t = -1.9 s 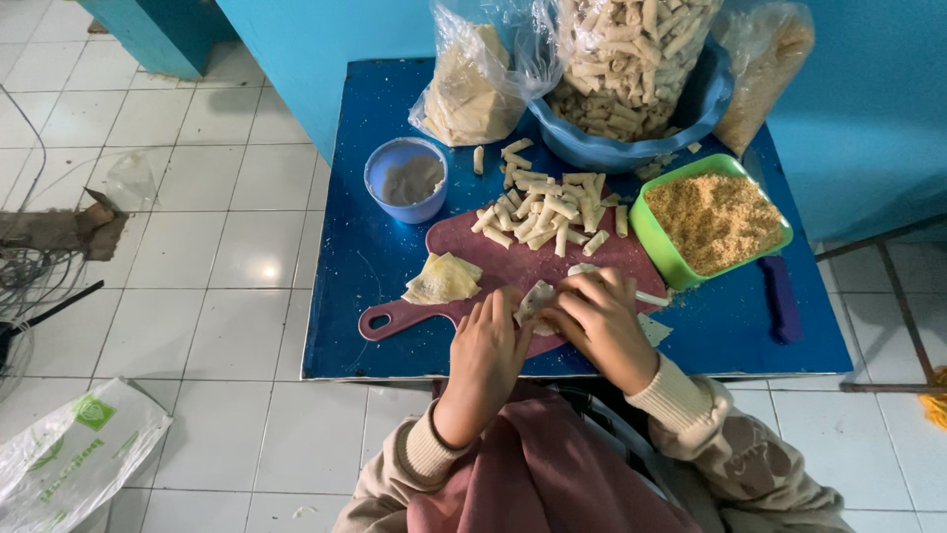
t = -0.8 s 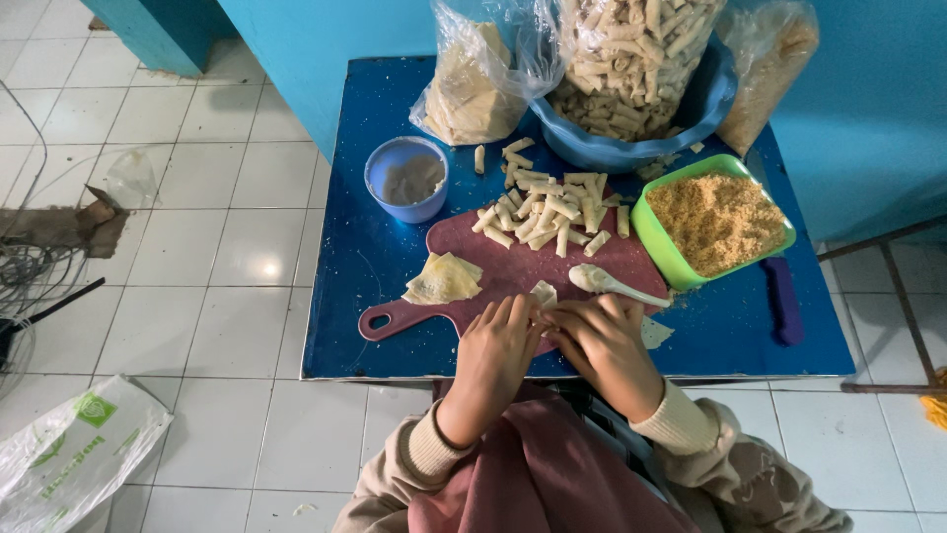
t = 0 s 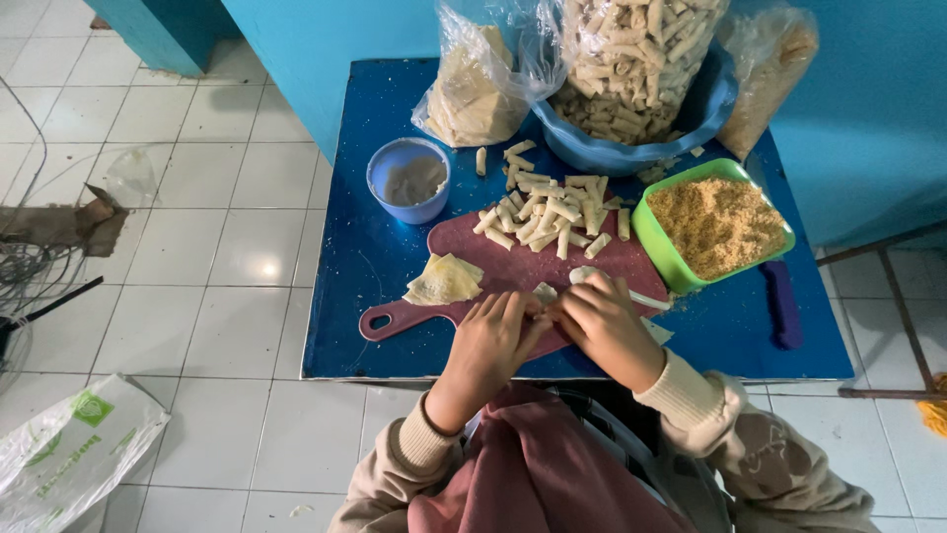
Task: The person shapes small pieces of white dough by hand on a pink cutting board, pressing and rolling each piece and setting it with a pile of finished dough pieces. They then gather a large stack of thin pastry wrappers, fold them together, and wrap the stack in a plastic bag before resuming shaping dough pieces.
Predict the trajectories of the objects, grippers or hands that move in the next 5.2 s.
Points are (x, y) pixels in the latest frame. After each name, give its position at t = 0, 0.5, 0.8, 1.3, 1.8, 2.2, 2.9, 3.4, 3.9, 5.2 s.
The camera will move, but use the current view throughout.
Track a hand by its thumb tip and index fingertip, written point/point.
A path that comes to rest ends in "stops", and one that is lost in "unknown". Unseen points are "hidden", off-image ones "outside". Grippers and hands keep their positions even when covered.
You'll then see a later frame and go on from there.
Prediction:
small pastry wrapper piece: (545, 299) (545, 299) (545, 293) (546, 293) (536, 287) (545, 273) hidden hidden hidden hidden
small pastry wrapper piece: hidden hidden hidden hidden hidden hidden (462, 268) (463, 271) (461, 270) (552, 293)
left hand: (544, 319)/(531, 307) (539, 310)/(531, 289) (537, 321)/(537, 300) (532, 310)/(533, 292) (447, 283)/(446, 265) (469, 296)/(458, 272) (455, 280)/(453, 276) (458, 278)/(454, 272) (455, 273)/(451, 270) (551, 306)/(544, 294)
right hand: (557, 322)/(560, 310) (556, 324)/(553, 305) (561, 320)/(553, 296) (555, 316)/(553, 298) (559, 308)/(547, 273) (545, 279)/(555, 273) (504, 302)/(475, 278) (506, 302)/(490, 281) (501, 310)/(470, 276) (618, 295)/(612, 271)

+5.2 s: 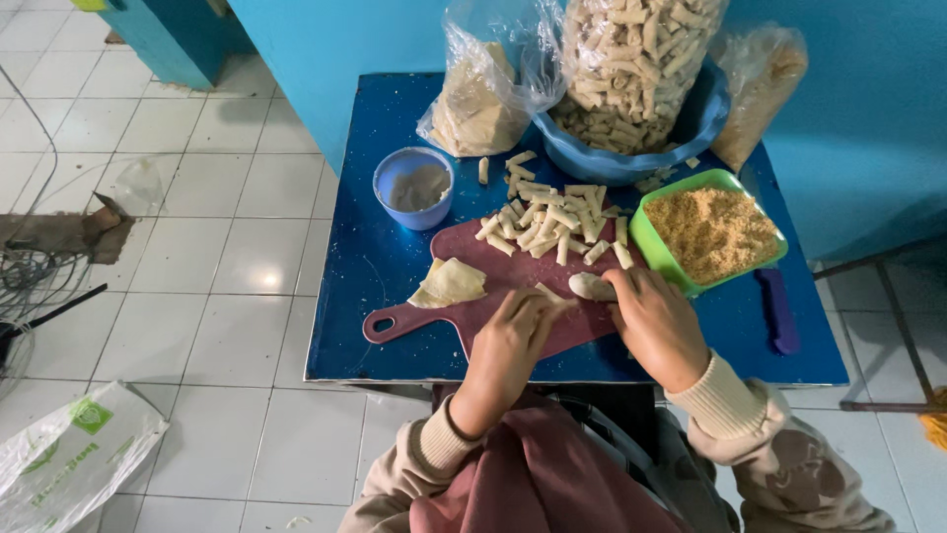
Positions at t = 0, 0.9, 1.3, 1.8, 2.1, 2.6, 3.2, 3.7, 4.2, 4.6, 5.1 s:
small pastry wrapper piece: (552, 301) (547, 311) (548, 312) (549, 312) (544, 313) (540, 313) (540, 313) (540, 309) (610, 285) (621, 288) (553, 319)
small pastry wrapper piece: hidden hidden hidden hidden hidden hidden hidden hidden (548, 311) (495, 291) (467, 287)
white plastic spoon: (596, 289) (563, 277) (605, 283) (614, 280) (623, 280) (623, 280) (623, 280) (623, 280) (623, 280) (623, 280) (615, 279)
left hand: (551, 313)/(544, 302) (522, 321)/(511, 310) (521, 320)/(516, 306) (528, 316)/(518, 306) (511, 318)/(511, 304) (514, 312)/(508, 309) (509, 317)/(511, 300) (516, 313)/(515, 300) (534, 311)/(524, 304) (484, 296)/(486, 287) (527, 328)/(527, 310)
right hand: (617, 303)/(612, 280) (603, 306)/(576, 281) (626, 299)/(618, 272) (624, 301)/(628, 278) (584, 316)/(574, 294) (566, 309)/(554, 284) (563, 326)/(560, 302) (559, 309)/(565, 302) (650, 276)/(650, 272) (637, 283)/(636, 278) (645, 306)/(635, 267)

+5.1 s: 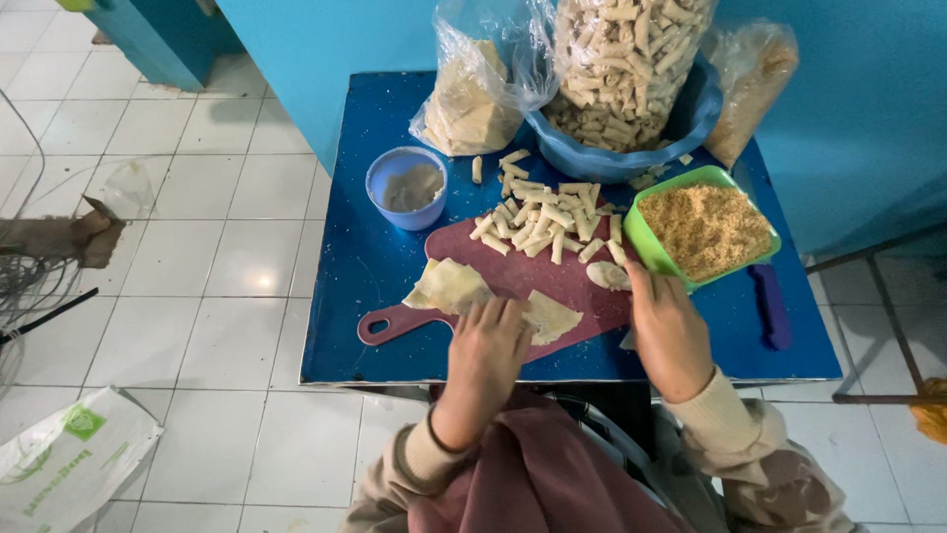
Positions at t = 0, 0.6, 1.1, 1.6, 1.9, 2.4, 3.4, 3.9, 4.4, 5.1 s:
small pastry wrapper piece: (549, 317) (546, 316) (546, 315) (546, 316) (544, 315) (543, 315) (531, 317) (530, 314) (541, 315) (543, 314)
white plastic spoon: (610, 277) (555, 288) (562, 275) (574, 270) (592, 279) (602, 287) stops
left hand: (523, 327)/(522, 309) (521, 321)/(516, 308) (522, 322)/(517, 308) (521, 321)/(516, 309) (518, 316)/(508, 310) (515, 317)/(507, 312) (522, 334)/(497, 323) (527, 337)/(503, 323) (528, 327)/(506, 320) (531, 321)/(520, 309)
right hand: (640, 303)/(630, 264) (579, 307)/(556, 291) (582, 305)/(552, 282) (588, 295)/(586, 272) (621, 306)/(607, 285) (715, 260)/(729, 240) (545, 309)/(543, 301) (544, 326)/(547, 314) (573, 318)/(571, 300) (566, 325)/(573, 312)

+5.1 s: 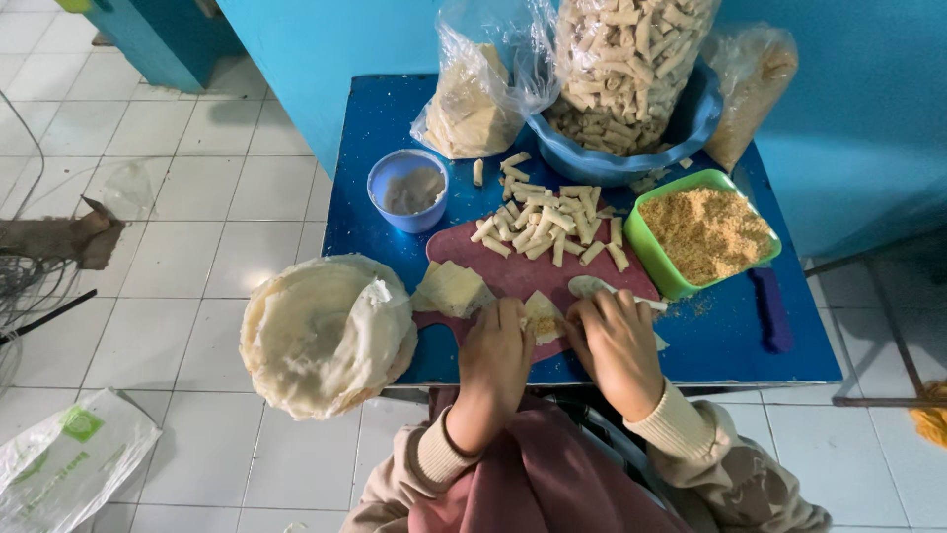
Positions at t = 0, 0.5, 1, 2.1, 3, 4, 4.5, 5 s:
small pastry wrapper piece: (543, 317) (539, 318) (537, 319) (539, 305) (536, 304) (534, 305) (529, 302) (525, 298)
left hand: (532, 324)/(520, 312) (531, 334)/(535, 315) (527, 329)/(525, 313) (532, 323)/(530, 319) (530, 308)/(524, 287) (531, 316)/(525, 304) (526, 321)/(523, 294) (520, 312)/(512, 275)
right hand: (566, 328)/(573, 315) (555, 329)/(554, 314) (552, 336)/(545, 319) (551, 328)/(545, 312) (551, 321)/(544, 301) (551, 320)/(541, 297) (549, 320)/(540, 298) (543, 311)/(532, 288)

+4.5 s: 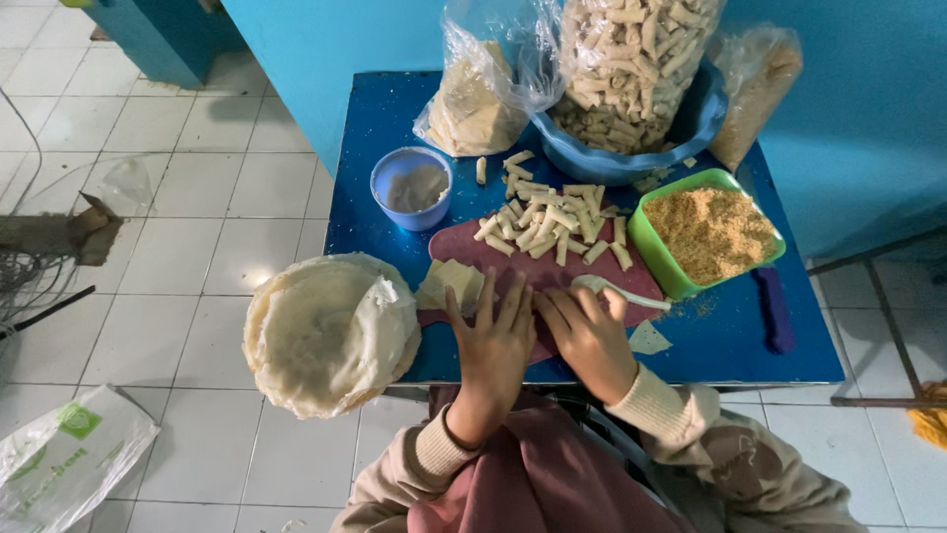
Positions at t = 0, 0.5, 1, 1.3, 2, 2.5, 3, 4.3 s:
small pastry wrapper piece: (530, 300) (526, 297) (527, 294) (572, 223) hidden hidden hidden hidden
small pastry wrapper piece: (460, 286) (460, 286) (460, 286) (460, 286) (460, 286) (460, 286) (474, 285) (478, 293)
white plastic spoon: (610, 289) (610, 289) (610, 289) (610, 289) (610, 289) (610, 289) (607, 293) (589, 285)
left hand: (527, 319)/(524, 293) (521, 310)/(514, 274) (517, 316)/(510, 278) (524, 322)/(513, 278) (534, 331)/(530, 289) (520, 323)/(522, 285) (463, 295)/(458, 282) (467, 281)/(466, 268)
right hand: (550, 319)/(542, 296) (544, 310)/(533, 287) (545, 299)/(535, 287) (581, 236)/(591, 225) (599, 231)/(595, 221) (640, 229)/(635, 223) (629, 293)/(623, 280) (587, 305)/(580, 287)

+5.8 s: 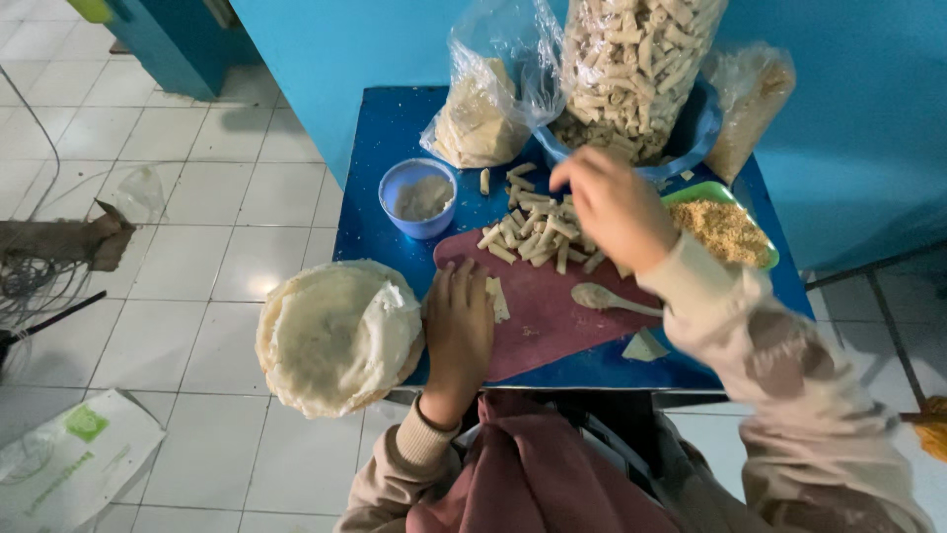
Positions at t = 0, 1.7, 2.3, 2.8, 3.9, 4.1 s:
large stack of round pastry wrappers: (340, 338) (350, 336) (347, 329) (344, 335) (528, 107) (582, 83)
clear plastic bag of cut wrappers: (482, 113) (549, 207) (541, 333) (527, 326) stops
left hand: (489, 300)/(482, 270) (336, 308)/(350, 277) (340, 296)/(344, 289) (322, 313)/(322, 268) (471, 72)/(486, 54) (542, 58)/outside
right hand: (572, 187)/(561, 187) outside (603, 197)/(556, 203) (584, 177)/(583, 206) (694, 115)/(569, 97) (678, 141)/(597, 97)

